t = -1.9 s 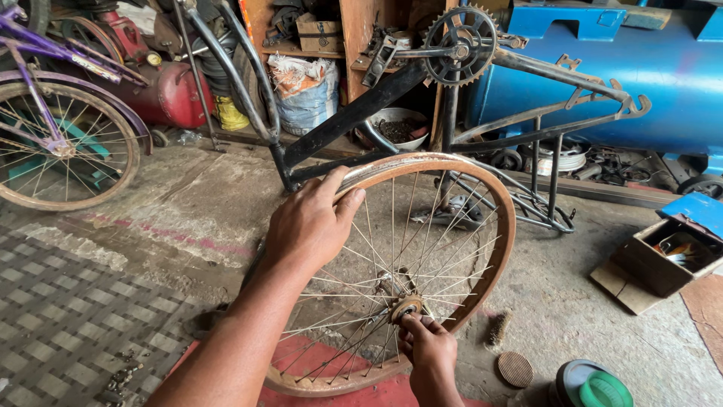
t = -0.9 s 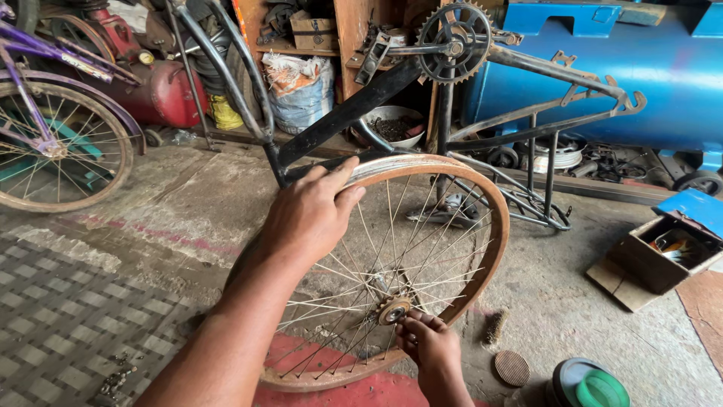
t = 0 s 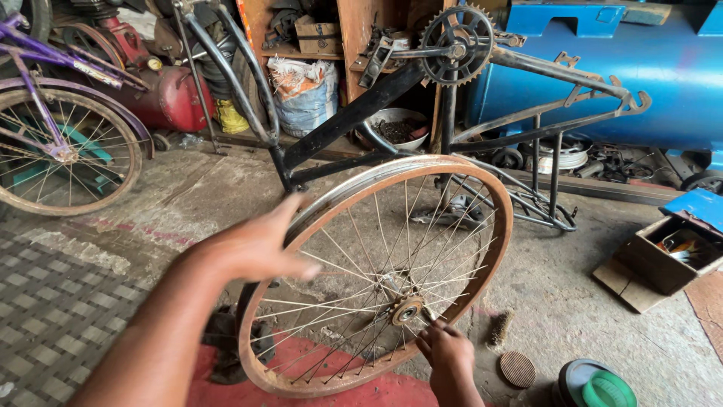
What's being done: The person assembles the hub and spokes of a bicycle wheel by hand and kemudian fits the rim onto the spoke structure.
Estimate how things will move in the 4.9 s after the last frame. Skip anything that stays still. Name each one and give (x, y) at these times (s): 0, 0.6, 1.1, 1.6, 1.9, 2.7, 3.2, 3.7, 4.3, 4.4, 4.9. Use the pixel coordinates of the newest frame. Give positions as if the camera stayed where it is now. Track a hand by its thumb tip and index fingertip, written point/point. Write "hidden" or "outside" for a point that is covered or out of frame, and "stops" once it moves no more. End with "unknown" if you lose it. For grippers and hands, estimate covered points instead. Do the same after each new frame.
spoked bicycle wheel with rust-brown rim: (382, 278) (360, 284) (359, 285) (354, 282) (357, 285) (377, 288) (346, 290) (346, 290) (352, 285) (341, 288) (342, 282)
left hand: (322, 275)/(304, 188) (363, 187)/(356, 161) (377, 186)/(365, 158) (319, 241)/(299, 225) (367, 201)/(351, 167) (326, 319)/(312, 212) (365, 184)/(344, 181) (371, 187)/(350, 188) (260, 303)/(257, 263) (276, 264)/(268, 243) (317, 199)/(315, 163)
right hand: (434, 328)/(433, 323) (395, 324)/(394, 318) (393, 325)/(395, 326) (417, 326)/(415, 321) (401, 321)/(400, 314) (434, 329)/(432, 318) (408, 325)/(404, 316) (380, 326)/(381, 328) (414, 329)/(410, 322) (406, 327)/(405, 321) (378, 315)/(379, 317)

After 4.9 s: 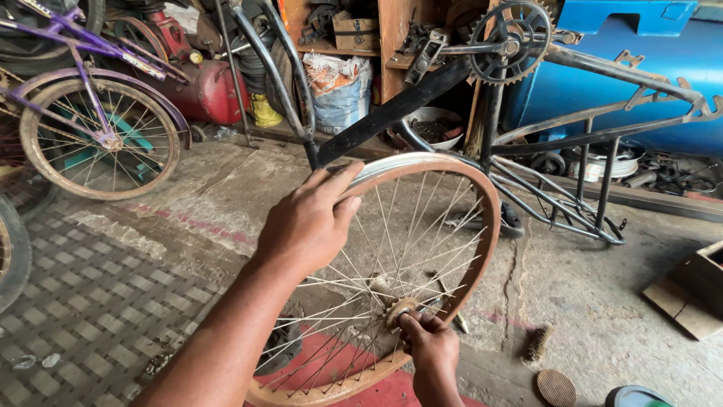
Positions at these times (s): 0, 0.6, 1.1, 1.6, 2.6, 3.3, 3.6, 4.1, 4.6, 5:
spoked bicycle wheel with rust-brown rim: (373, 283) (379, 276) (370, 271) (370, 271) (344, 270) (363, 262) (362, 262) (356, 262) (352, 272) (373, 283)
left hand: (356, 198)/(355, 160) (292, 268)/(282, 209) (339, 189)/(326, 157) (342, 192)/(326, 160) (303, 204)/(285, 165) (297, 205)/(289, 167) (297, 206)/(288, 167) (285, 207)/(275, 167) (326, 191)/(301, 185) (381, 199)/(380, 158)
right hand: (405, 318)/(406, 320) (429, 352)/(425, 348) (420, 320)/(407, 327) (403, 309)/(405, 308) (424, 318)/(420, 322) (387, 300)/(389, 303) (391, 303)/(392, 305) (393, 322)/(382, 294) (464, 315)/(478, 318) (603, 387)/(611, 385)

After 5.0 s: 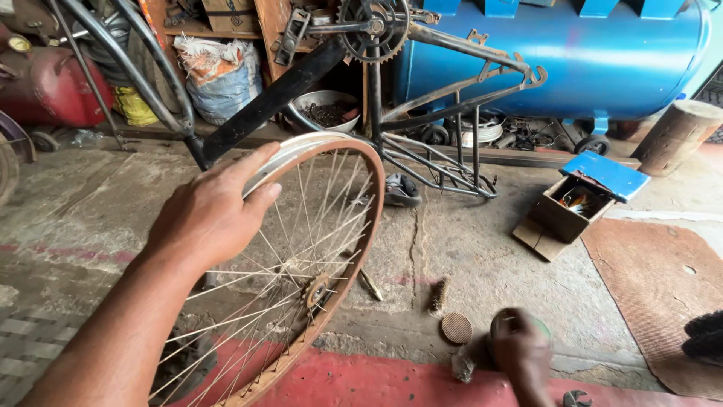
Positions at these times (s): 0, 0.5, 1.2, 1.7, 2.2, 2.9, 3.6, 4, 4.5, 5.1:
spoked bicycle wheel with rust-brown rim: (277, 277) (270, 269) (271, 278) (289, 271) (318, 275) (315, 275) (292, 291) (345, 287) (302, 274) (262, 278)
small clear plastic bag of ball bearings: (463, 364) (457, 374) (417, 312) (455, 324) (525, 330) (519, 332) (523, 330) hidden hidden hidden
left hand: (270, 189)/(263, 146) (257, 193)/(245, 149) (266, 195)/(256, 147) (286, 201)/(272, 150) (315, 197)/(301, 149) (310, 197)/(295, 150) (301, 214)/(283, 161) (375, 205)/(347, 203) (330, 194)/(294, 204) (211, 173)/(182, 190)
right hand: (499, 319)/(505, 315) (436, 354)/(449, 347) (422, 297)/(412, 297) (473, 315)/(467, 307) (553, 317)/(551, 330) (535, 335)/(534, 325) (551, 310)/(550, 308) (541, 286)/(539, 280) (536, 285)/(536, 280) (321, 303)/(318, 295)

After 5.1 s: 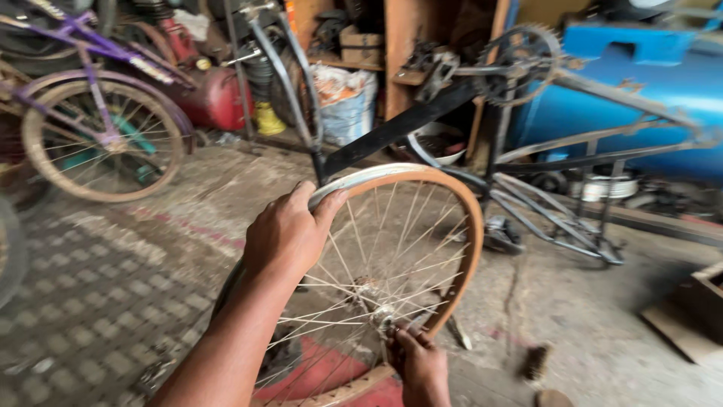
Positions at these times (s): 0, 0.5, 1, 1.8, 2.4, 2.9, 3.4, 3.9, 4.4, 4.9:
left hand: (343, 190)/(313, 200) (312, 193)/(290, 206) (312, 191)/(288, 200) (324, 192)/(300, 204) (327, 192)/(299, 205) (332, 192)/(303, 204) (342, 192)/(314, 202) (352, 192)/(323, 198) (355, 193)/(324, 198) (320, 215)/(294, 212)
right hand: (399, 330)/(397, 321) (381, 329)/(384, 330) (379, 329)/(382, 327) (412, 342)/(409, 329) (391, 332)/(391, 324) (390, 332)/(391, 327) (390, 333)/(397, 327) (397, 333)/(400, 330) (388, 333)/(389, 329) (420, 348)/(418, 342)

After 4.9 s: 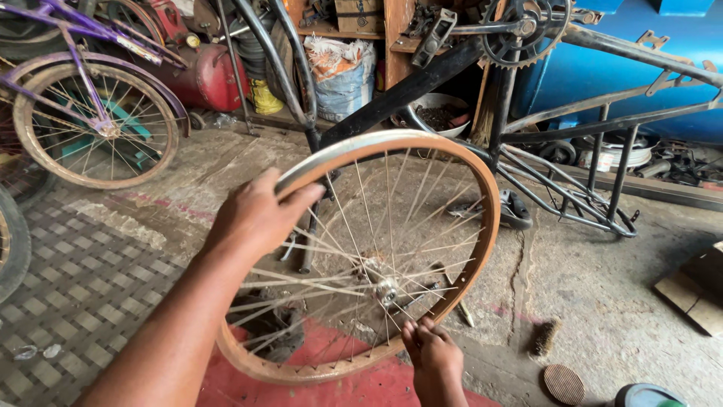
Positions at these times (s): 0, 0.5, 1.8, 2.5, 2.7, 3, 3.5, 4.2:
spoked bicycle wheel with rust-brown rim: (364, 262) (379, 258) (371, 262) (362, 275) (360, 275) (365, 276) (371, 276) (331, 280)
left hand: (313, 195)/(288, 192) (281, 295)/(257, 216) (293, 295)/(272, 203) (320, 197)/(310, 159) (324, 197)/(311, 157) (333, 200)/(320, 159) (349, 205)/(334, 161) (310, 204)/(288, 148)
right hand: (424, 326)/(422, 319) (424, 310)/(423, 302) (456, 326)/(450, 321) (405, 311)/(400, 302) (399, 310)/(398, 303) (402, 307)/(403, 304) (404, 313)/(407, 307) (410, 324)/(400, 328)

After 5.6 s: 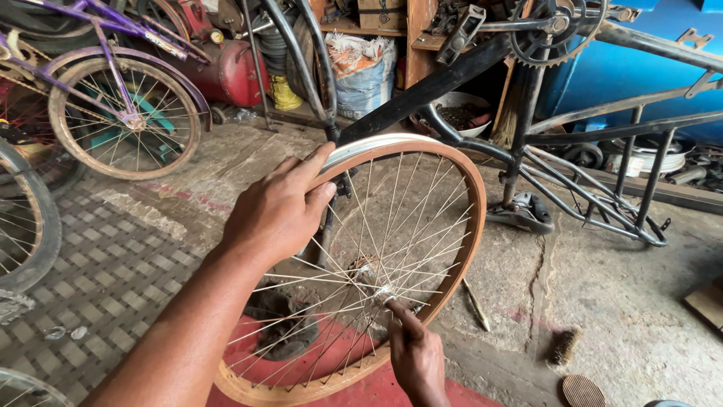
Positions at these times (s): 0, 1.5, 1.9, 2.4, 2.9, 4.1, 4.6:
spoked bicycle wheel with rust-brown rim: (357, 274) (364, 271) (336, 258) (321, 258) (319, 258) (380, 196) (370, 105)
left hand: (333, 185)/(328, 139) (340, 203)/(324, 145) (242, 204)/(232, 184) (216, 213)/(207, 194) (214, 213)/(203, 193) (371, 240)/(339, 241) (349, 141)/(385, 162)
right hand: (396, 324)/(393, 304) (408, 304)/(414, 301) (382, 312)/(382, 285) (345, 307)/(347, 277) (334, 302)/(354, 278) (382, 236)/(394, 237) (427, 171)/(437, 158)

